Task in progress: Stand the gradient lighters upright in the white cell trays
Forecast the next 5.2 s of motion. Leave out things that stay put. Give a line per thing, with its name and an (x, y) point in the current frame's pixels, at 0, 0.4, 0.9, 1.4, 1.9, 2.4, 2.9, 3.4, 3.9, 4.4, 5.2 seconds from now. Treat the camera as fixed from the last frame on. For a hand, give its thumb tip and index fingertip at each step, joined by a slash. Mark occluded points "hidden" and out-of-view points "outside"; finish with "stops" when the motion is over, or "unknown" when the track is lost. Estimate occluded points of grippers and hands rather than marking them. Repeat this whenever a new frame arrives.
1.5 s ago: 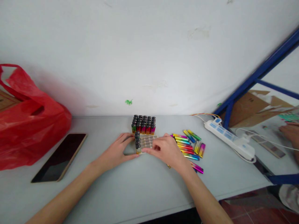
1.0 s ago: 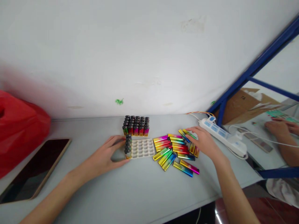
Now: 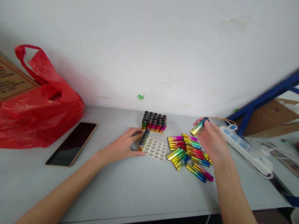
blue-gold gradient lighter: (199, 127) (165, 128) (170, 137) (166, 134) (157, 135) (153, 135) stops
green-gold gradient lighter: (207, 138) (207, 138) (207, 138) (207, 138) (207, 138) (207, 138) (207, 138) (216, 126) (165, 139) (166, 140) (163, 139)
right hand: (203, 120)/(199, 121) (158, 126)/(160, 134) (160, 133)/(166, 144) (158, 133)/(160, 139) (157, 134)/(156, 136) (150, 139)/(152, 139) (207, 137)/(210, 139) (225, 117)/(217, 120) (155, 134)/(162, 146) (158, 137)/(163, 147) (157, 136)/(158, 142)

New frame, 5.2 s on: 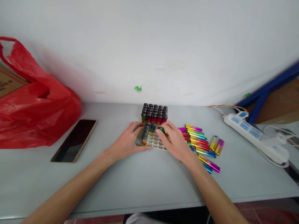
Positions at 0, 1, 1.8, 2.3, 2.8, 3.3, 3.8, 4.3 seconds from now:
green-gold gradient lighter: (164, 132) (152, 130) stops
magenta-gold gradient lighter: (194, 128) (194, 128) (192, 126) (198, 118) (164, 127) (171, 136) (170, 136) (166, 134)
right hand: (157, 130)/(158, 135) (150, 135)/(155, 140) (197, 129)/(195, 129) (201, 114)/(200, 112) (160, 129)/(158, 131) (161, 134)/(169, 143) (160, 133)/(168, 143) (160, 132)/(160, 138)

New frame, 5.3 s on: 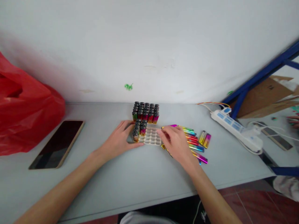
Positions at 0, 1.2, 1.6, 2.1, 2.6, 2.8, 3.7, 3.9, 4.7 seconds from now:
magenta-gold gradient lighter: (207, 141) (175, 116) (167, 131) (169, 130) (157, 132) (149, 133) (144, 132) stops
silver-gold gradient lighter: (202, 138) (202, 138) (202, 138) (202, 138) (202, 138) (202, 138) (202, 138) (211, 141) (161, 129)
white cell tray: (149, 136) (150, 136) (149, 133) (151, 130) (149, 136) (149, 139) (151, 135) stops
left hand: (144, 143)/(139, 128) (145, 144)/(139, 128) (145, 141)/(139, 126) (146, 137)/(140, 124) (145, 142)/(141, 127) stops
right hand: (157, 131)/(160, 137) (168, 113)/(169, 121) (159, 128)/(165, 138) (160, 126)/(165, 136) (151, 130)/(157, 138) (148, 133)/(147, 134) (199, 126)/(204, 124) (202, 129)/(205, 128) (152, 128)/(161, 137)

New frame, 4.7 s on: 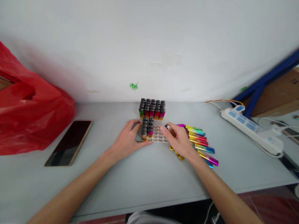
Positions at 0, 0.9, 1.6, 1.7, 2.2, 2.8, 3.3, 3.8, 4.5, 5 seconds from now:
silver-gold gradient lighter: (169, 129) (169, 132) (157, 136) (156, 135) (152, 136) (149, 139) stops
red-gold gradient lighter: (199, 141) (199, 141) (199, 141) (199, 141) (199, 141) (199, 141) (199, 141) (199, 142) (165, 120) (170, 130)
right hand: (159, 128)/(168, 137) (160, 131)/(166, 140) (154, 134)/(160, 141) (154, 135)/(157, 140) (147, 140)/(152, 137) (200, 125)/(195, 136) (208, 138)/(205, 135) (201, 138)/(199, 137) (158, 115)/(163, 126) (160, 127)/(168, 138)

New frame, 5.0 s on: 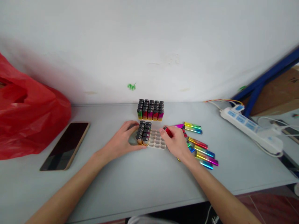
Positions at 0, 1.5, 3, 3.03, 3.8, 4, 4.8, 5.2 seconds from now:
red-gold gradient lighter: (168, 131) (156, 129) (156, 127) stops
blue-gold gradient lighter: (205, 164) (205, 164) (194, 158) (193, 158) (164, 122) (167, 123) (168, 125) (165, 133)
right hand: (158, 129)/(167, 139) (155, 128)/(158, 133) (202, 159)/(198, 152) (202, 159)/(198, 152) (160, 113)/(162, 123) (163, 111)/(168, 128) (166, 114)/(166, 131) (161, 128)/(162, 130)

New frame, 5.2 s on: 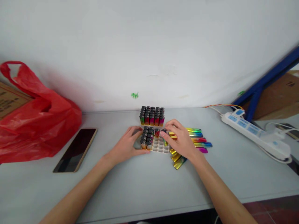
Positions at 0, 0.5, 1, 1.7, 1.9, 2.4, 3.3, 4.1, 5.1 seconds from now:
blue-gold gradient lighter: (165, 136) (159, 134) (157, 135) stops
green-gold gradient lighter: (176, 148) (176, 148) (176, 148) (176, 148) (176, 148) (177, 147) (182, 124) (182, 131) (174, 132)
right hand: (161, 132)/(163, 134) (156, 135)/(159, 138) (175, 122)/(175, 134) (207, 116)/(203, 120) (207, 137)/(205, 134) (186, 144)/(180, 140) (180, 112)/(176, 116) (172, 127)/(181, 138) (168, 131)/(169, 137)

